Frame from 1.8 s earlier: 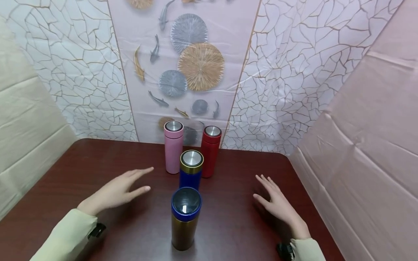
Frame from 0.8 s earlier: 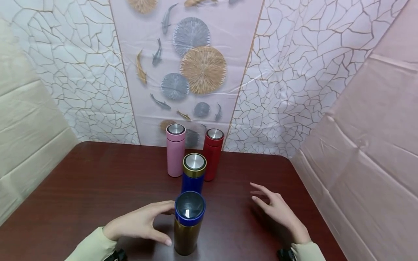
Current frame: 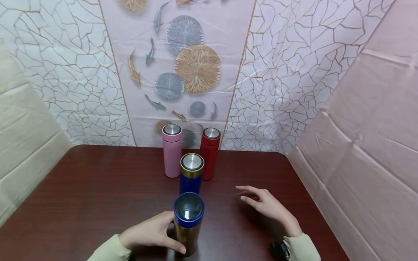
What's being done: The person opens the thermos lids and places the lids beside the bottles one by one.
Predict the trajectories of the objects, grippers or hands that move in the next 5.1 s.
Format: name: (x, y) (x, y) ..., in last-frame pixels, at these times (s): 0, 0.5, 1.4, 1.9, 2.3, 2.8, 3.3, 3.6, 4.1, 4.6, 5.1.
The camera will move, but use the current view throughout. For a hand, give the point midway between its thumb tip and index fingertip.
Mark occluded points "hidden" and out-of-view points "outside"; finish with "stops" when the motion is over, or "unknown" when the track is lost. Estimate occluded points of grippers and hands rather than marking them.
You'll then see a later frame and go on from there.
gold thermos bottle: (187, 238) (189, 236) (182, 207) (188, 207) (192, 210) (196, 216) (202, 223) (203, 230) (201, 224) (196, 215) (194, 216)
blue thermos lid: (189, 209) (192, 207) (211, 195) (223, 199) (231, 200) (239, 204) (243, 209) (244, 218) (241, 215) (232, 203) (231, 207)
left hand: (195, 230) (197, 230) (190, 209) (195, 208) (200, 209) (206, 216) (212, 221) (214, 229) (213, 225) (204, 215) (203, 217)
right hand: (242, 192) (240, 184) (248, 181) (239, 186) (225, 197) (231, 202) (236, 207) (239, 214) (237, 215) (230, 201) (229, 206)

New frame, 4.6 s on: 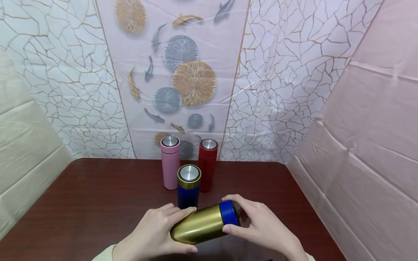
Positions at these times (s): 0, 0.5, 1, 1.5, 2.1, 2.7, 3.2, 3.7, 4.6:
gold thermos bottle: (194, 228) (191, 229) (186, 232) (187, 229) (185, 224) (182, 220) stops
blue thermos lid: (230, 215) (228, 218) (225, 221) (225, 220) (224, 217) (221, 212) stops
left hand: (201, 228) (200, 230) (195, 231) (196, 230) (195, 224) (191, 220) stops
right hand: (226, 213) (226, 217) (225, 225) (225, 212) (226, 215) (223, 215) (222, 209) stops

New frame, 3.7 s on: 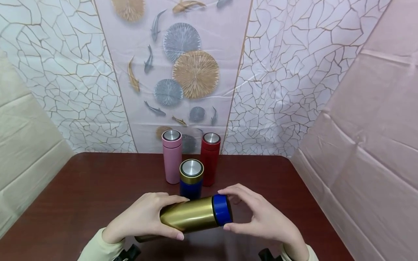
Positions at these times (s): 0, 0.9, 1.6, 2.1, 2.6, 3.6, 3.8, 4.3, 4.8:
gold thermos bottle: (182, 217) (181, 216) (182, 217) (183, 218) (181, 219) (168, 205) (157, 196) (134, 176) (114, 157)
blue thermos lid: (223, 210) (222, 209) (223, 211) (226, 212) (226, 208) (248, 173) (252, 168) (252, 170) (249, 174)
left hand: (191, 217) (191, 217) (193, 218) (193, 219) (189, 218) (177, 206) (167, 195) (147, 168) (129, 153)
right hand: (226, 208) (225, 205) (227, 206) (227, 212) (229, 208) (252, 172) (255, 168) (255, 168) (253, 174)

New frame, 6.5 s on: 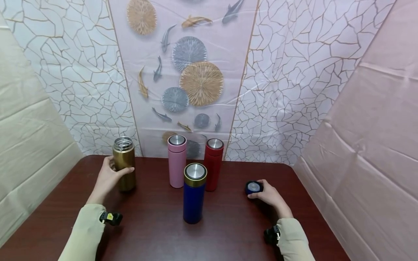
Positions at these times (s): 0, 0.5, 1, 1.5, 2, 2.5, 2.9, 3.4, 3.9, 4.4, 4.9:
blue thermos bottle: (193, 203) (193, 203) (193, 203) (193, 203) (193, 203) (193, 203) (193, 203) (193, 203) (194, 204) (199, 205) (193, 218)
gold thermos lid: (195, 174) (195, 174) (195, 174) (195, 174) (195, 174) (195, 174) (195, 174) (195, 174) (195, 175) (189, 175) (167, 199)
left hand: (130, 160) (128, 162) (127, 164) (113, 147) (151, 164) (165, 176) (162, 176) (154, 175) (156, 178) (161, 180) (172, 198)
right hand: (256, 188) (256, 189) (260, 186) (265, 175) (240, 189) (213, 201) (201, 201) (197, 199) (197, 200) (202, 205) (204, 222)

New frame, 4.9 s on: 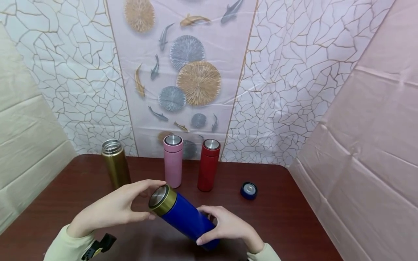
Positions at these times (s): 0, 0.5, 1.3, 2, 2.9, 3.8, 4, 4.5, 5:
blue thermos bottle: (188, 220) (187, 235) (190, 234) (191, 234) (192, 219) (195, 222) (194, 219) (191, 214) (192, 231)
gold thermos lid: (162, 199) (157, 217) (157, 223) (159, 224) (161, 206) (163, 209) (164, 207) (160, 197) (158, 219)
left hand: (167, 199) (166, 217) (165, 227) (165, 229) (171, 206) (171, 211) (172, 209) (168, 198) (166, 221)
right hand: (199, 223) (202, 240) (201, 241) (200, 240) (200, 223) (202, 226) (201, 223) (199, 219) (202, 236)

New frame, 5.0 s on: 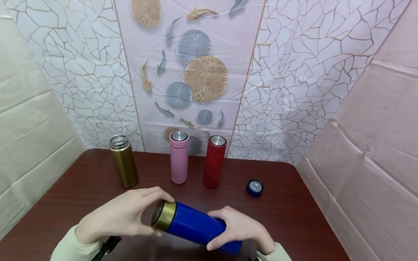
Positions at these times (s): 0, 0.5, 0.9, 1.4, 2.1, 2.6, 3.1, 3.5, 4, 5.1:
blue thermos bottle: (198, 227) (197, 220) (197, 219) (195, 224) (199, 219) (199, 220) (198, 218) (197, 220) (197, 218) (207, 213)
gold thermos lid: (164, 215) (164, 206) (164, 207) (162, 212) (166, 207) (164, 208) (164, 207) (163, 211) (154, 204) (89, 167)
left hand: (172, 216) (172, 208) (174, 208) (169, 211) (174, 208) (172, 206) (173, 208) (169, 213) (161, 205) (100, 166)
right hand: (208, 232) (206, 223) (207, 224) (206, 226) (209, 222) (208, 222) (209, 221) (208, 222) (210, 220) (218, 215)

